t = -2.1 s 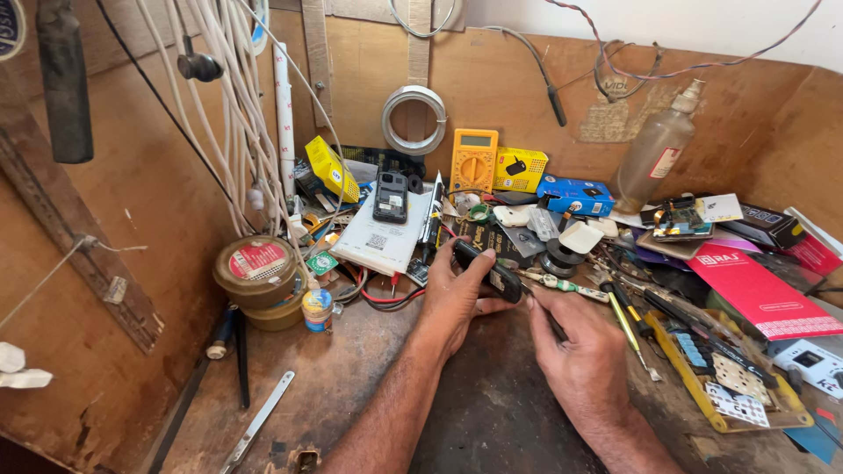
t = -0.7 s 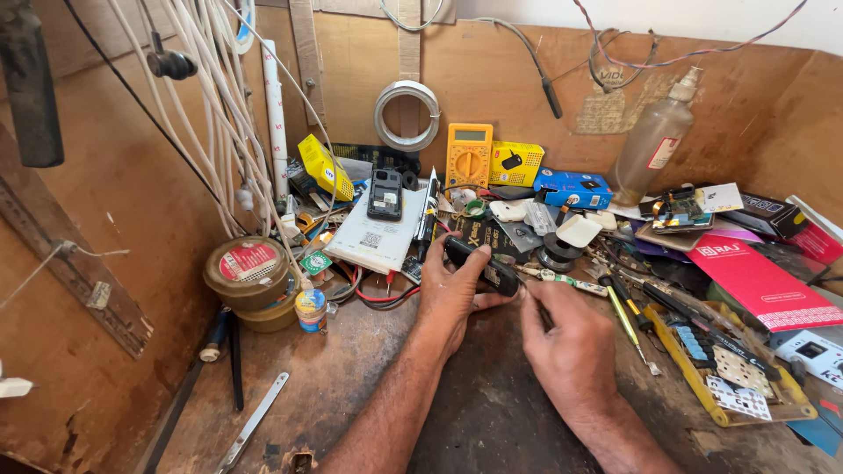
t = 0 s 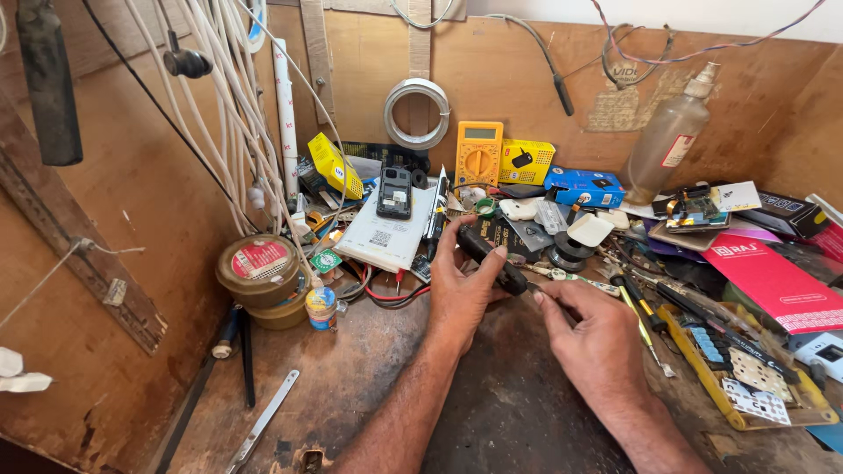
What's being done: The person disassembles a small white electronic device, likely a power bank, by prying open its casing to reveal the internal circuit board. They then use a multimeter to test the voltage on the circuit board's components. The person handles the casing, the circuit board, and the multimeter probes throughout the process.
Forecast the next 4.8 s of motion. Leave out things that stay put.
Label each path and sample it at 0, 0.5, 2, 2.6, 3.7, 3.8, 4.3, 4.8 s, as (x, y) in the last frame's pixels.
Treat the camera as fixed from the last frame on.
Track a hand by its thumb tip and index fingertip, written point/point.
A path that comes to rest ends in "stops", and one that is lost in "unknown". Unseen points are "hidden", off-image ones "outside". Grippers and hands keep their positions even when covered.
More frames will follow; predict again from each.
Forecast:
black phone front casing with keypad: (493, 259) (493, 258) (515, 271) (509, 270) (505, 274) (506, 274) (529, 260) (567, 260)
metal tweezers: (537, 288) (534, 283) (564, 294) (581, 283) (569, 296) (571, 296) (584, 291) (619, 288)
left hand: (502, 250)/(478, 218) (500, 249)/(474, 216) (521, 279)/(491, 226) (517, 283)/(489, 229) (516, 281)/(498, 229) (514, 282)/(497, 228) (503, 286)/(503, 242) (500, 282)/(490, 232)
right hand: (542, 300)/(543, 291) (535, 294)/(538, 294) (545, 293)/(536, 283) (561, 286)/(556, 280) (533, 304)/(538, 290) (533, 304)/(539, 292) (556, 288)/(557, 292) (590, 279)/(590, 290)

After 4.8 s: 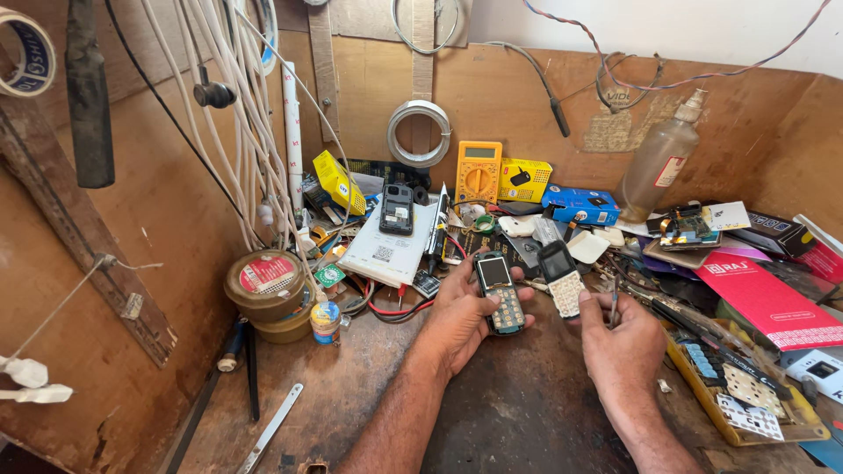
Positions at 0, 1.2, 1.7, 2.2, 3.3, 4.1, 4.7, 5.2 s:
black phone front casing with keypad: (562, 278) (540, 280) stops
teal phone circuit board: (501, 294) (504, 304) (514, 298) (510, 296) (500, 316) (501, 313) (516, 300) (519, 305)
metal tweezers: (614, 304) (557, 316) (572, 314) (570, 311) (571, 312) (561, 325) (579, 316) (577, 315)
left hand: (498, 297)/(489, 248) (487, 283)/(492, 250) (496, 282)/(497, 253) (486, 263)/(500, 250) (463, 268)/(486, 252) (460, 261)/(486, 244) (472, 261)/(507, 256) (484, 270)/(504, 261)
right hand: (585, 295)/(586, 306) (526, 318)/(534, 308) (538, 313)/(536, 317) (527, 321)/(533, 318) (540, 313)/(572, 306) (530, 328)/(529, 332) (549, 312)/(540, 325) (545, 314)/(539, 330)

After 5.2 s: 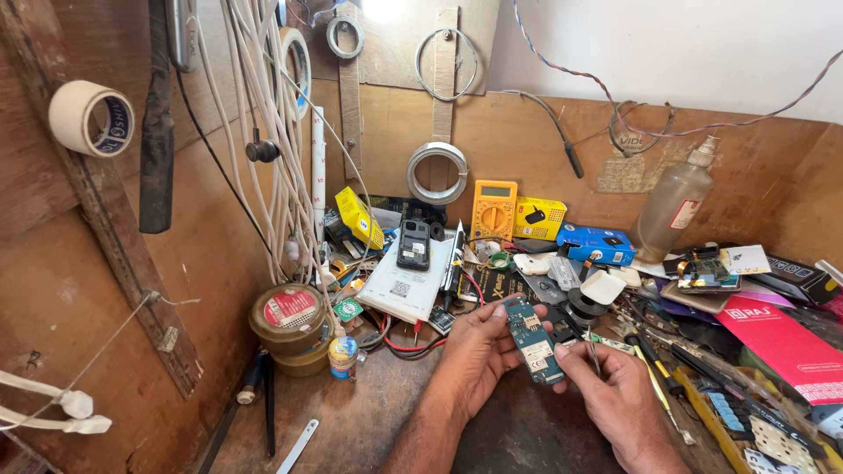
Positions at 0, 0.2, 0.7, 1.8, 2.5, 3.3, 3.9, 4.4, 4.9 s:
left hand: (498, 305)/(519, 297) (501, 306)/(522, 298) (523, 320)/(516, 300) (508, 303)/(520, 283) stops
right hand: (560, 352)/(553, 367) (559, 354)/(552, 373) (560, 352)/(554, 373) (528, 355)/(538, 314) (524, 363)/(531, 326) stops

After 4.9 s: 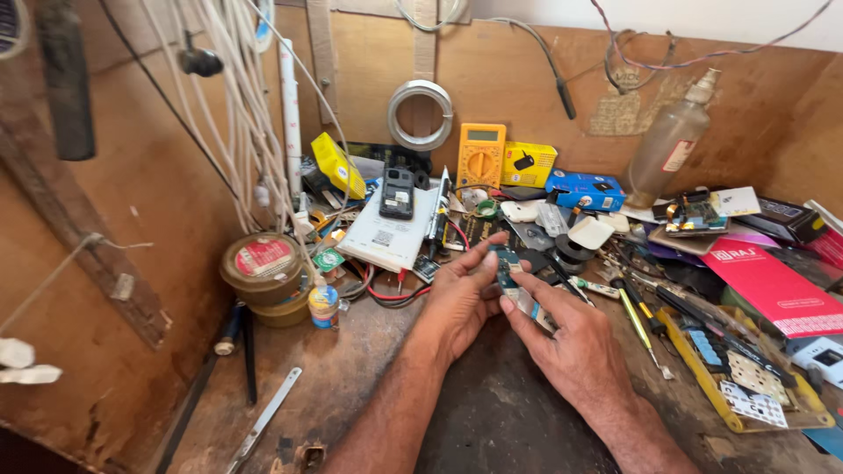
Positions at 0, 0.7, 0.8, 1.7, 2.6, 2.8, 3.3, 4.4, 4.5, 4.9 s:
teal phone circuit board: (518, 286) (507, 292) (505, 291) (503, 284) (500, 310) stops
metal tweezers: (574, 288) (569, 307) (568, 304) hidden hidden hidden hidden hidden hidden hidden
left hand: (492, 256)/(506, 238) (498, 294)/(492, 245) (498, 294)/(492, 243) (499, 283)/(492, 268) (428, 263)/(430, 249) (412, 255)/(402, 222) (397, 245)/(386, 228) (409, 267)/(405, 260) (409, 265)/(406, 260) (412, 281)/(414, 278)
right hand: (509, 310)/(519, 276) (540, 292)/(552, 283) (542, 292)/(553, 288) (544, 296)/(576, 285) (554, 301)/(568, 291) (556, 303)/(567, 294) stops

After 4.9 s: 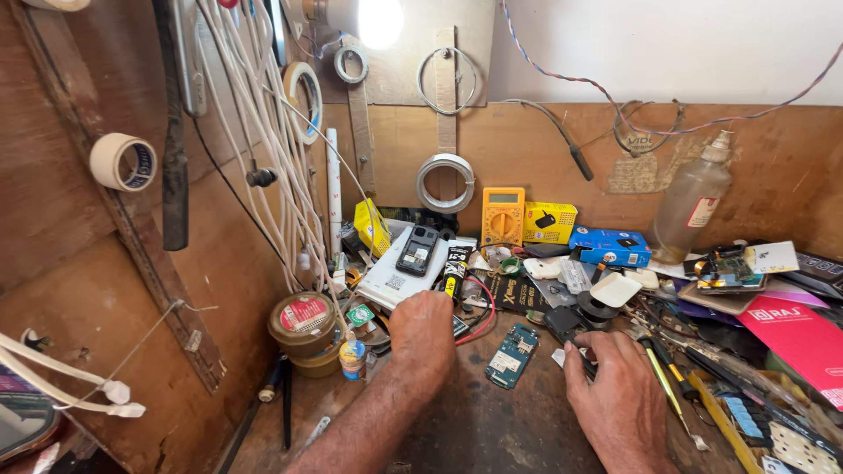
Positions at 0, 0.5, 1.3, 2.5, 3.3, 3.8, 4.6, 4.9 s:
red and black multimeter probes: hidden hidden (505, 303) (592, 349) (596, 349) (670, 341) (613, 332) (603, 329)
black and yellow glue tube: (456, 269) (456, 269) (456, 269) (505, 334) (463, 223) (458, 247) (442, 278) (442, 278)
left hand: (435, 324)/(437, 321) (425, 280)/(427, 282) (472, 274)/(474, 260) (537, 315)/(498, 293) (470, 243)/(452, 240) (447, 279)/(443, 270) (501, 339)/(493, 335) (504, 348)/(489, 345)
right hand: (568, 348)/(581, 344) (568, 348)/(581, 345) (561, 342)/(573, 357) (583, 350)/(579, 379) (590, 344)/(579, 377) (654, 329)/(637, 337) (594, 324)/(585, 348) (584, 324)/(577, 350)

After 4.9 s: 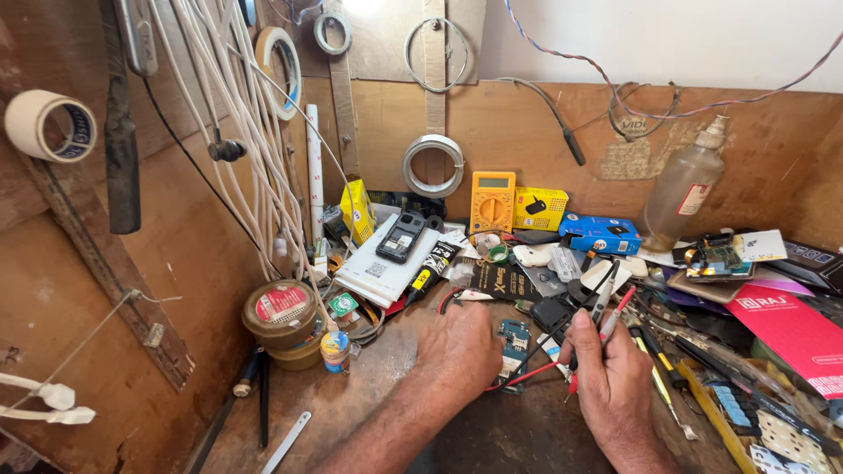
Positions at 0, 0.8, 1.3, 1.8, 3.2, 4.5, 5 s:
red and black multimeter probes: (601, 323) (591, 320) (577, 308) (566, 301) (564, 299) (517, 358) (406, 275)
left hand: (497, 342)/(480, 339) (502, 282)/(504, 273) (482, 251)/(498, 235) (493, 223)/(497, 216) (501, 211)/(488, 211) (529, 339)/(523, 352) (378, 250)/(405, 261)
right hand: (581, 318)/(573, 344) (571, 323)/(563, 336) (562, 305)/(563, 317) (552, 309)/(553, 308) (548, 309)/(552, 319) (525, 383)/(535, 336) (527, 344)/(544, 349)

